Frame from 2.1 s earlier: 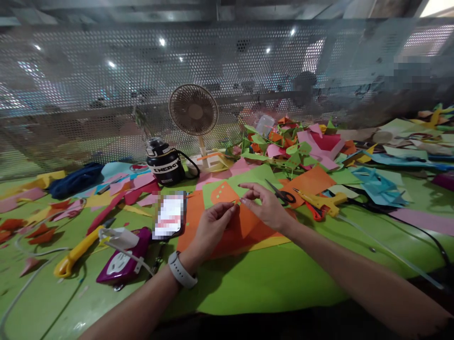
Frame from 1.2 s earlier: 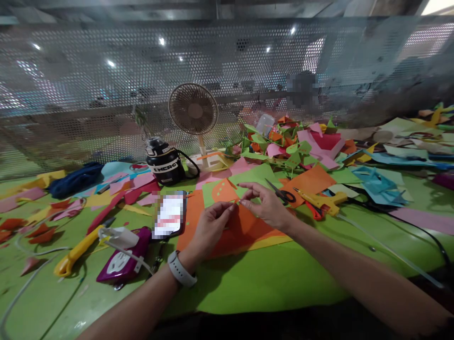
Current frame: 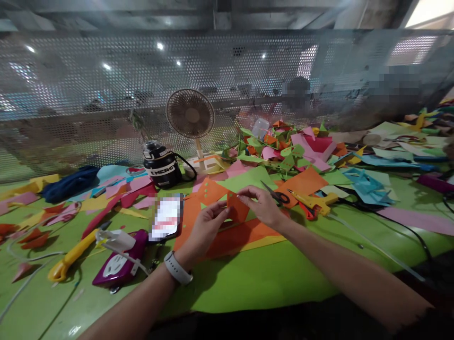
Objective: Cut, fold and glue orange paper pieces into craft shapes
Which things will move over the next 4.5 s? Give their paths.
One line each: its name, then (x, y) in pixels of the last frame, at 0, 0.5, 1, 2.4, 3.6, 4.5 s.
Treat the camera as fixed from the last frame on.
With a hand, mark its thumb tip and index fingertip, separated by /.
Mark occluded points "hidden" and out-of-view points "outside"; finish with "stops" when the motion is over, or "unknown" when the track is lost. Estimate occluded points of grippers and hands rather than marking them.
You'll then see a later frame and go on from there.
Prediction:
folded orange paper bow with green dots: (225, 198) (218, 196) stops
yellow hot glue gun with long glue stick: (316, 202) (316, 202) (316, 202) hidden (252, 204) (252, 205)
left hand: (233, 209)/(232, 205) (230, 207)/(226, 201) (229, 206)/(227, 201) (226, 201)/(224, 196) stops
right hand: (239, 195)/(238, 195) (252, 184)/(246, 190) (330, 206)/(310, 193) unknown

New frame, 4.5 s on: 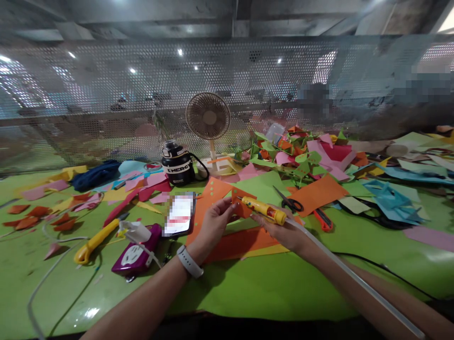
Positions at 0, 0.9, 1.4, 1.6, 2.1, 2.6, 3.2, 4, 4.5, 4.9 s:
folded orange paper bow with green dots: (231, 195) (230, 196) (230, 195) (229, 193) (216, 188) (201, 177) (189, 171) stops
yellow hot glue gun with long glue stick: (267, 210) (266, 210) (266, 210) (267, 211) (276, 204) (320, 208) (322, 212) stops
left hand: (241, 205)/(240, 200) (242, 205)/(240, 201) (242, 206)/(240, 201) (242, 207)/(239, 202) (230, 196)/(227, 191) (214, 183)/(212, 177) (201, 177)/(199, 173) (198, 178)/(195, 176) (199, 178)/(196, 176) (201, 179)/(199, 175)
right hand: (254, 218)/(258, 220) (255, 218)/(260, 222) (255, 219)/(262, 223) (255, 219)/(262, 223) (273, 211)/(278, 209) (322, 218)/(317, 208) (225, 236)/(220, 219) (207, 216)/(196, 215) (213, 227)/(209, 227) (189, 248)/(194, 229)

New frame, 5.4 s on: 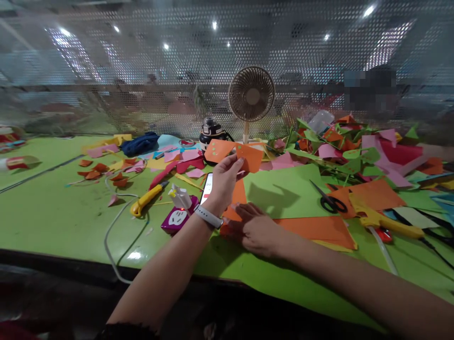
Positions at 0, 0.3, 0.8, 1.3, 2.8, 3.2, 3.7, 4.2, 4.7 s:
folded orange paper bow with green dots: (234, 154) (234, 154) (234, 154) (236, 155) (267, 188) (270, 188) (268, 186) (269, 182) (269, 182)
left hand: (245, 160)/(244, 156) (246, 160)/(245, 157) (246, 160)/(245, 156) (247, 162)/(246, 159) (279, 196)/(275, 198) (280, 196)/(276, 197) (281, 194)/(278, 195) (284, 190)/(278, 192) (284, 189)/(279, 190)
right hand: (234, 235)/(224, 222) (235, 228)/(232, 216) (232, 227)/(230, 208) (236, 236)/(226, 218) (298, 174)/(276, 180) (294, 178)/(274, 179) (287, 183)/(273, 180) (289, 184)/(280, 178) (286, 186)/(278, 179)

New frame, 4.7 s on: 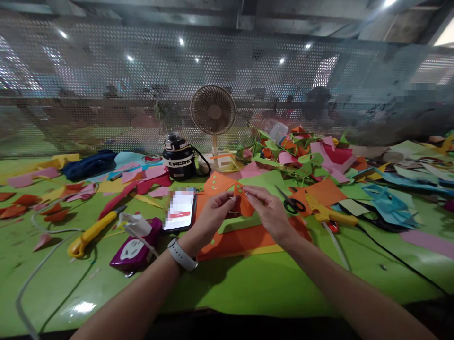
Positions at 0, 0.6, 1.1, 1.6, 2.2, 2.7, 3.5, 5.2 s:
left hand: (244, 199)/(242, 199) (244, 199)/(241, 199) (245, 199)/(240, 200) (244, 200)/(239, 207) (245, 200)/(238, 204) (232, 189)/(237, 200) (252, 209)/(245, 210) (246, 199)/(240, 204)
right hand: (247, 195)/(240, 189) (248, 196)/(241, 191) (248, 195)/(245, 187) (245, 198)/(242, 189) (245, 198)/(243, 190) (246, 196)/(245, 189) (244, 193)/(244, 179) unknown

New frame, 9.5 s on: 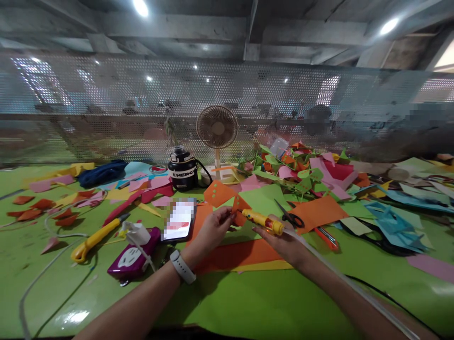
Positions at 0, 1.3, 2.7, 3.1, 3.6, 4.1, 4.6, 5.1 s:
folded orange paper bow with green dots: (229, 200) (211, 189) (215, 195) (216, 197) (221, 207) (222, 213) stops
yellow hot glue gun with long glue stick: (265, 222) (319, 224) (326, 229) stops
left hand: (241, 215)/(241, 217) (222, 199)/(224, 194) (224, 204)/(227, 200) (226, 205)/(228, 202) (234, 215)/(230, 219) (222, 200)/(217, 213) (221, 203)/(222, 209) (247, 224)/(247, 227)
right hand: (258, 229)/(265, 234) (325, 232)/(322, 222) (207, 279)/(214, 249) (201, 272)/(210, 255) (226, 250)/(221, 245) (203, 284)/(216, 262) (238, 226)/(226, 225) (256, 222)/(249, 206)

